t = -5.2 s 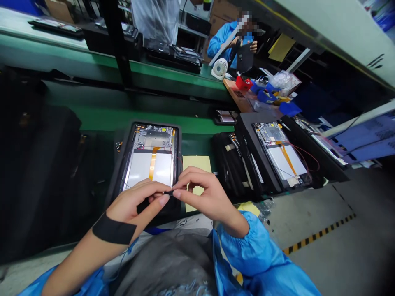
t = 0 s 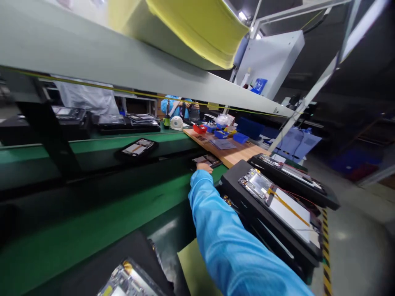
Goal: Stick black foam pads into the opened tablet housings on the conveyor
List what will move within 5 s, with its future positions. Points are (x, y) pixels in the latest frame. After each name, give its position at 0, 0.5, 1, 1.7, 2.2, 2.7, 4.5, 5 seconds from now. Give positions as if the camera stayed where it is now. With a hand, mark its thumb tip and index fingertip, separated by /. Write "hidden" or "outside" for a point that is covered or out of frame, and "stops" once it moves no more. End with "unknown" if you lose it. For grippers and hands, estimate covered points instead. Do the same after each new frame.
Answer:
opened tablet in black foam tray: hidden hidden (169, 158) outside outside outside outside outside

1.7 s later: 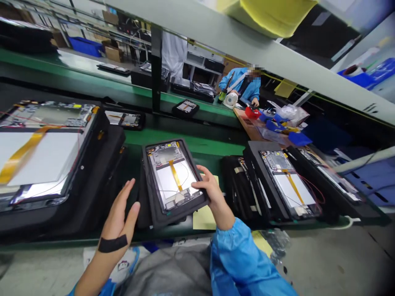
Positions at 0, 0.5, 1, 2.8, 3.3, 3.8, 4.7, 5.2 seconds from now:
small black foam pad: hidden hidden hidden hidden (176, 232) (183, 235) (193, 192) (200, 187)
left hand: (139, 203)/(137, 182) (167, 208)/(169, 206) (190, 211)/(193, 204) (190, 203)/(193, 203) unknown
right hand: (195, 181)/(197, 166) (200, 194)/(196, 193) (206, 193)/(204, 192) (192, 201)/(185, 198) (176, 227)/(175, 233) (189, 234)/(185, 240) (207, 194)/(197, 193) (213, 195)/(204, 190)

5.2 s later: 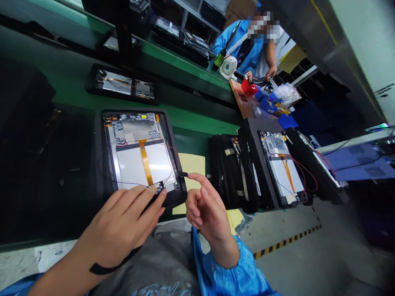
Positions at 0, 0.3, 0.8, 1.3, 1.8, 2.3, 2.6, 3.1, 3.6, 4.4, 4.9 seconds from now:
opened tablet in black foam tray: (141, 156) (141, 156) (141, 156) (141, 156) (140, 154) (139, 148) (137, 148) (137, 149) (137, 148) stops
small black foam pad: (183, 174) (181, 177) (180, 185) (175, 179) (176, 180) (180, 176) (181, 174) (182, 173) (181, 177) (183, 173) (179, 175)
left hand: (157, 202)/(164, 194) (153, 201)/(160, 191) (156, 193)/(163, 184) (159, 188)/(166, 187) (157, 187)/(168, 190) (161, 182)/(171, 185) (165, 180)/(173, 182) (165, 183)/(172, 185) (158, 179)/(171, 179) (156, 185)/(173, 180) (155, 185)/(174, 182)
right hand: (200, 186)/(188, 179) (194, 190)/(185, 181) (186, 197)/(181, 183) (191, 181)/(179, 180) (185, 183)/(175, 181) (181, 175)/(183, 180) (183, 174)/(183, 178) (183, 176)/(186, 169) (182, 182)/(180, 174) (186, 174)/(185, 179) (182, 176)/(182, 183)

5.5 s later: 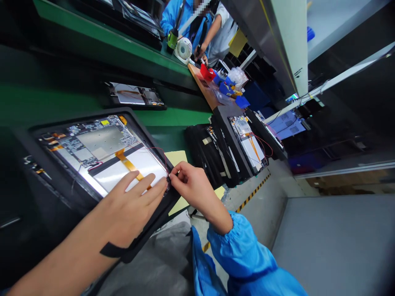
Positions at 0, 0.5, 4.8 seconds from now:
opened tablet in black foam tray: (107, 163) (115, 165) (139, 198)
left hand: (147, 199)/(165, 190) (144, 201)/(168, 191) (176, 216)/(184, 201)
right hand: (172, 177)/(172, 177) (174, 198)/(169, 184) (228, 236)/(222, 245)

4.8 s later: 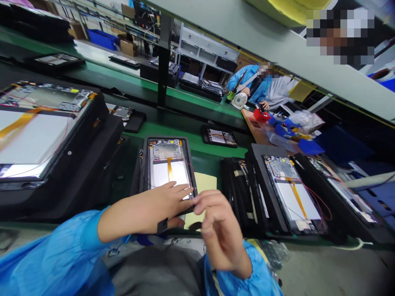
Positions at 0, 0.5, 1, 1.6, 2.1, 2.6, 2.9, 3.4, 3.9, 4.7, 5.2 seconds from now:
thin black foam strip: (187, 211) (208, 193) hidden hidden hidden hidden (202, 198) (206, 196) (209, 194) (203, 203) (204, 189)
left hand: (185, 219)/(195, 211) (187, 170)/(189, 174) (188, 163)/(184, 166) (188, 162)/(185, 165) (188, 162)/(185, 165) (187, 162)/(184, 166) (187, 162)/(184, 166) (189, 163)/(185, 167) (188, 164)/(189, 164) (173, 200)/(179, 196) (189, 167)/(188, 169)
right hand: (206, 225)/(200, 228) (216, 191)/(214, 195) (198, 188)/(196, 191) (199, 199)/(196, 201) (199, 202)/(196, 203) (197, 206)/(193, 207) (204, 199)/(202, 202) (195, 205)/(190, 206) (217, 189)/(215, 193) (209, 200)/(205, 203) (210, 184)/(208, 188)

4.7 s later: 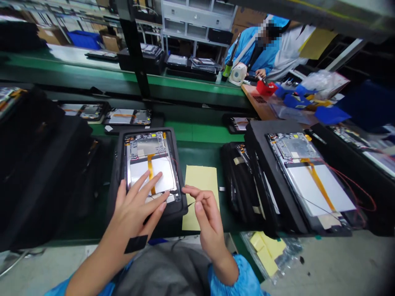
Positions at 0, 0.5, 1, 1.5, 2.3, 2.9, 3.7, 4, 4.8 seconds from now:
thin black foam strip: (191, 204) (190, 187) (177, 163) (171, 157) hidden hidden hidden hidden hidden
left hand: (158, 204)/(168, 197) (173, 162)/(175, 164) (173, 155)/(168, 159) (171, 152)/(169, 154) (168, 153)/(168, 155) (167, 153)/(167, 156) (169, 153)/(168, 157) (169, 153)/(168, 157) (160, 204)/(169, 201)
right hand: (199, 199)/(195, 204) (198, 180)/(196, 185) (180, 165)/(180, 169) (173, 161)/(173, 165) (172, 172)/(168, 166) (179, 199)/(171, 188) (175, 205)/(169, 193) (173, 201)/(170, 193) (175, 201)/(168, 195)

